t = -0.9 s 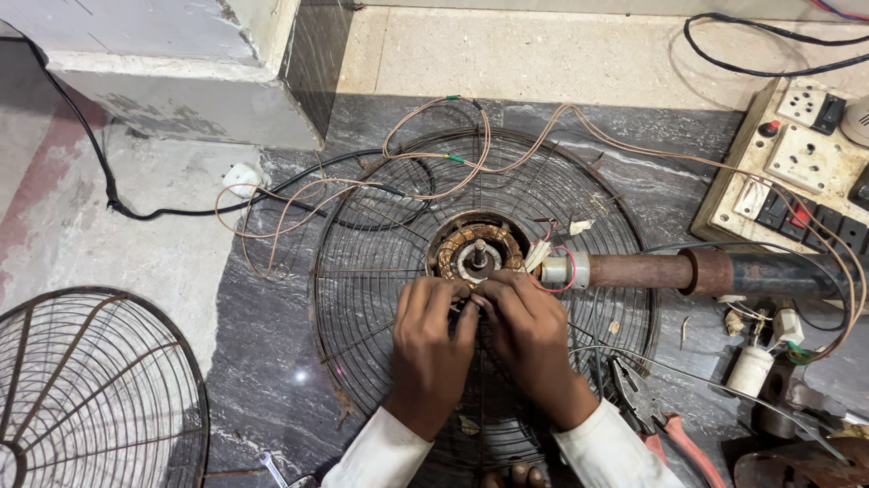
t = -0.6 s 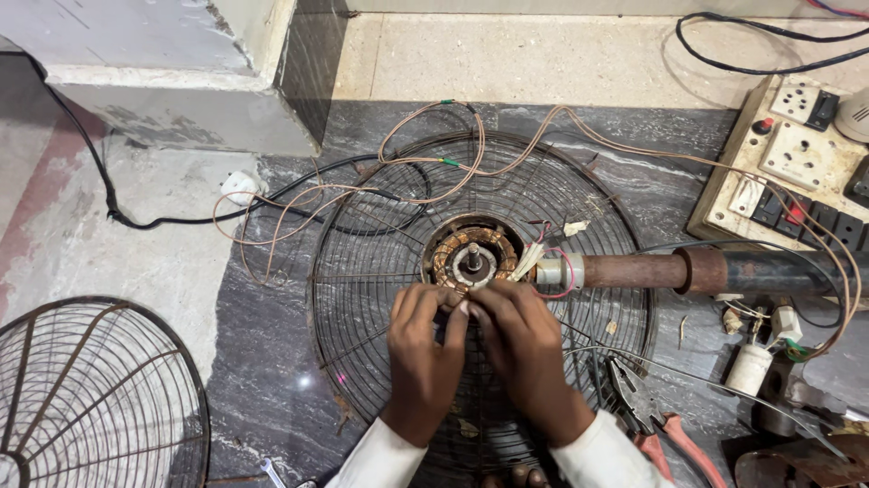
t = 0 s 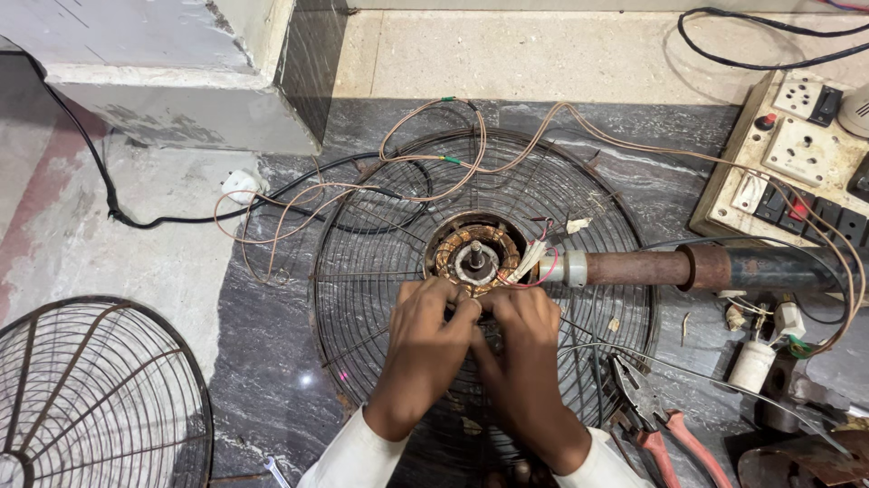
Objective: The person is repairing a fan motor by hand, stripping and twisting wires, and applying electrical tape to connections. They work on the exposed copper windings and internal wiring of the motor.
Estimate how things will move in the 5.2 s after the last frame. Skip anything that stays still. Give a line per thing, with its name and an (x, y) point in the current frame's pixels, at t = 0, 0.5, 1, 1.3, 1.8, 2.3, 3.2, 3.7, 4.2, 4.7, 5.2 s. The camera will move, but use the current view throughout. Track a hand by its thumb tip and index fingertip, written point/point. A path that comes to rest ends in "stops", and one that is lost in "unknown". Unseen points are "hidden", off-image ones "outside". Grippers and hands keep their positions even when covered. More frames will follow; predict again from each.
small dark wire scrap: hidden (470, 315) (484, 317) (470, 340) (349, 311) (392, 152) hidden hidden hidden hidden hidden
left hand: (470, 305)/(463, 309) (467, 328)/(474, 299) (480, 330)/(478, 322) (461, 364)/(466, 365) (343, 306)/(362, 311) (394, 165)/(399, 134) (469, 304)/(454, 307) (467, 301)/(451, 293) (459, 303)/(453, 305) (462, 295)/(467, 302) (451, 301)/(448, 286)
right hand: (470, 327)/(480, 304) (479, 324)/(481, 316) (492, 329)/(486, 335) (486, 331)/(467, 329) (458, 400)/(451, 396) (483, 307)/(488, 276) (498, 323)/(504, 298) (505, 323)/(507, 293) (500, 321)/(506, 294) (473, 335)/(475, 296) (449, 358)/(453, 353)

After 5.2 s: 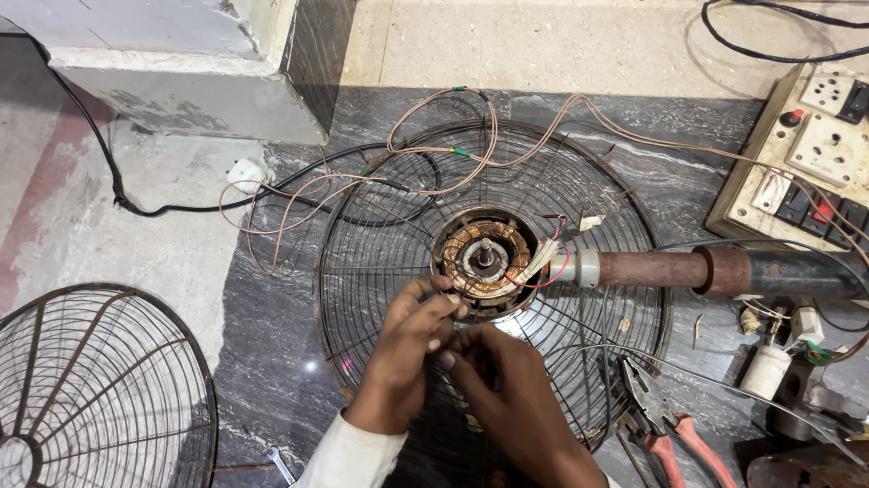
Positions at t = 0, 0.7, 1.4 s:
left hand: (453, 301)/(450, 285) (426, 319)/(438, 315) (309, 314)/(331, 319)
right hand: (450, 360)/(454, 355) (439, 428)/(432, 399) (404, 475)/(402, 441)

